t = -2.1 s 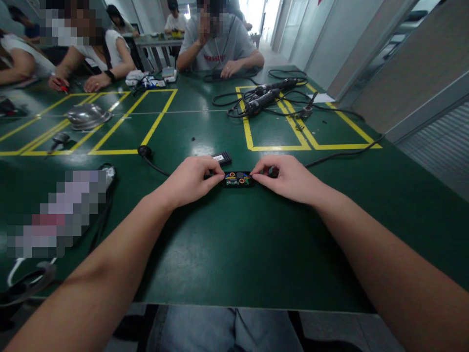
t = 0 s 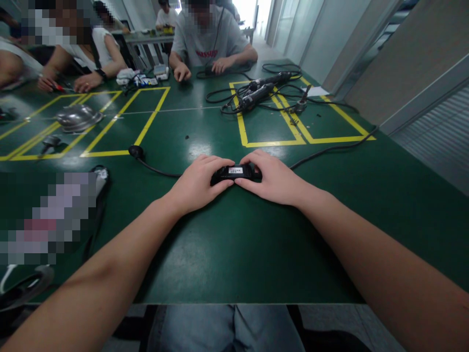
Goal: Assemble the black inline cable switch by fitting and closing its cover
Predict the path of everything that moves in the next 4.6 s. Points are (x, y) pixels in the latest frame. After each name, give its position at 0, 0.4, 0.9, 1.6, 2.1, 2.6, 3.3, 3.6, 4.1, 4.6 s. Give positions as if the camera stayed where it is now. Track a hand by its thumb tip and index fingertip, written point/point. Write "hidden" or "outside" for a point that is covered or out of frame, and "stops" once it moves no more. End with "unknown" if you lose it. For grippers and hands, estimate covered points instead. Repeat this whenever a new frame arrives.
black switch cover with white label: (235, 171) (234, 169) (234, 169) (233, 171) (233, 170) (232, 170) (232, 172) (233, 173) (232, 172) (216, 159)
left hand: (231, 182)/(234, 168) (229, 177)/(232, 165) (229, 177)/(231, 166) (228, 180)/(230, 167) (228, 178)/(230, 167) (228, 178)/(230, 166) (227, 180)/(230, 169) (228, 181)/(230, 170) (229, 180)/(231, 170) (212, 164)/(208, 164)
right hand: (235, 181)/(238, 172) (234, 177)/(234, 168) (233, 178)/(233, 170) (233, 179)/(234, 172) (236, 183)/(234, 168) (260, 181)/(239, 164) (245, 168)/(236, 171) (237, 180)/(235, 172) (238, 179)/(236, 172) (242, 173)/(247, 173)

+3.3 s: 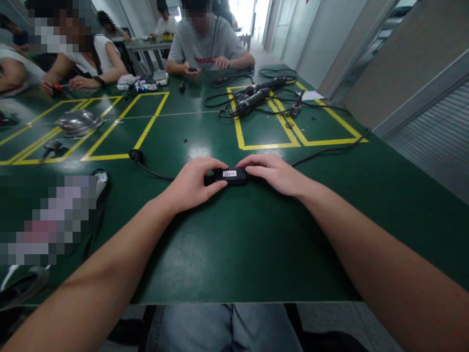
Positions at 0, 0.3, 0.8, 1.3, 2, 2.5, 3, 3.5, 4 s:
black switch cover with white label: (230, 174) (230, 175) (230, 174) (214, 162) (218, 161) (218, 161) (218, 161) (211, 158) (231, 173)
left hand: (225, 183)/(228, 171) (226, 183)/(228, 172) (227, 182)/(229, 172) (210, 167)/(207, 166) (220, 178)/(215, 180) (217, 177)/(215, 181) (216, 175)/(218, 178) (210, 165)/(213, 158) (227, 180)/(232, 171)
right hand: (242, 171)/(234, 173) (235, 182)/(233, 175) (236, 181)/(234, 174) (239, 175)/(245, 175) (240, 177)/(244, 176) (241, 176)/(245, 179) (242, 177)/(245, 179) (239, 177)/(238, 160) (232, 179)/(234, 173)

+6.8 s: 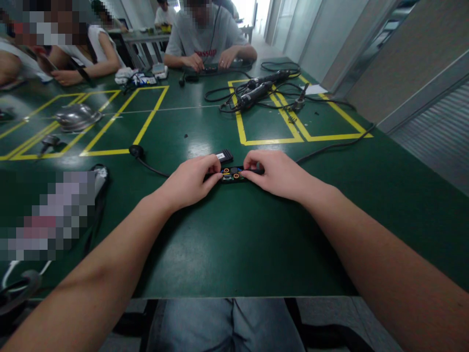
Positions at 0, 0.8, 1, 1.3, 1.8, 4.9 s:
black switch cover with white label: (221, 156) (221, 156) (220, 157) (216, 159) (230, 168) (232, 186)
left hand: (220, 177)/(216, 177) (220, 173)/(214, 179) (220, 169)/(222, 163) (212, 164)/(221, 160) (227, 178)/(236, 172) (241, 192)/(242, 190)
right hand: (241, 174)/(246, 173) (240, 173)/(243, 175) (241, 173)/(244, 175) (241, 172)/(243, 174) (233, 177)/(232, 167) unknown

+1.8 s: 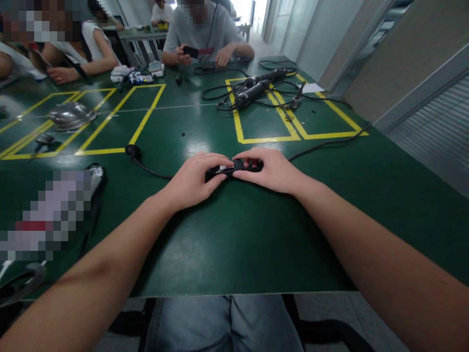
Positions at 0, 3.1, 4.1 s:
black switch cover with white label: (228, 166) (230, 185) (235, 178)
black inline switch body with wiring and cable: (230, 173) hidden (239, 185)
left hand: (225, 177)/(234, 170) (239, 191)/(240, 189) (237, 187)/(239, 173)

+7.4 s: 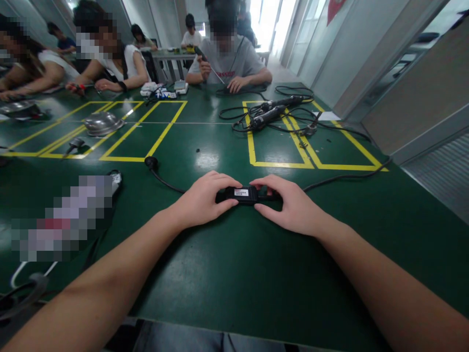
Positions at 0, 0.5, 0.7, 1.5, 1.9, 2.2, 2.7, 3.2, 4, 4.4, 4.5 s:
black switch cover with white label: (241, 194) (242, 194) (242, 194) (222, 174) stops
left hand: (235, 202)/(241, 191) (237, 202)/(243, 193) (236, 202)/(242, 192) (228, 193)/(226, 193) (228, 197)/(225, 197) (228, 195)/(225, 199) (227, 195)/(229, 201) (229, 194)/(230, 199) (229, 192)/(231, 195) stops
right hand: (255, 205)/(247, 189) (251, 202)/(247, 194) (250, 203)/(246, 193) (255, 199)/(254, 198) (255, 200)/(255, 200) (256, 197)/(256, 201) (256, 198)/(256, 204) (259, 197)/(258, 202) (259, 196)/(256, 199) stops

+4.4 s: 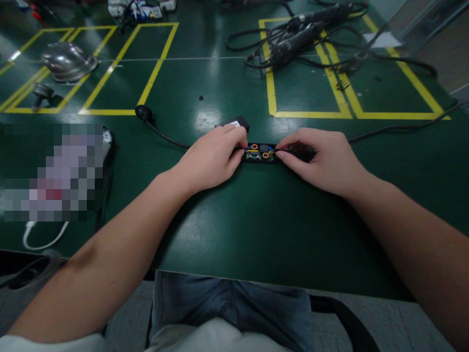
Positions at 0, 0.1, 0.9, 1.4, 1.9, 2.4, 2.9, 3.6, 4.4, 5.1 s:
left hand: (239, 152)/(243, 153) (239, 151)/(243, 154) (239, 151)/(244, 152) (242, 151)/(246, 150) (239, 152)/(245, 152) (238, 152)/(240, 157) (237, 153)/(240, 155) (238, 152)/(241, 154) (240, 150)/(242, 155) (227, 134)/(233, 124)

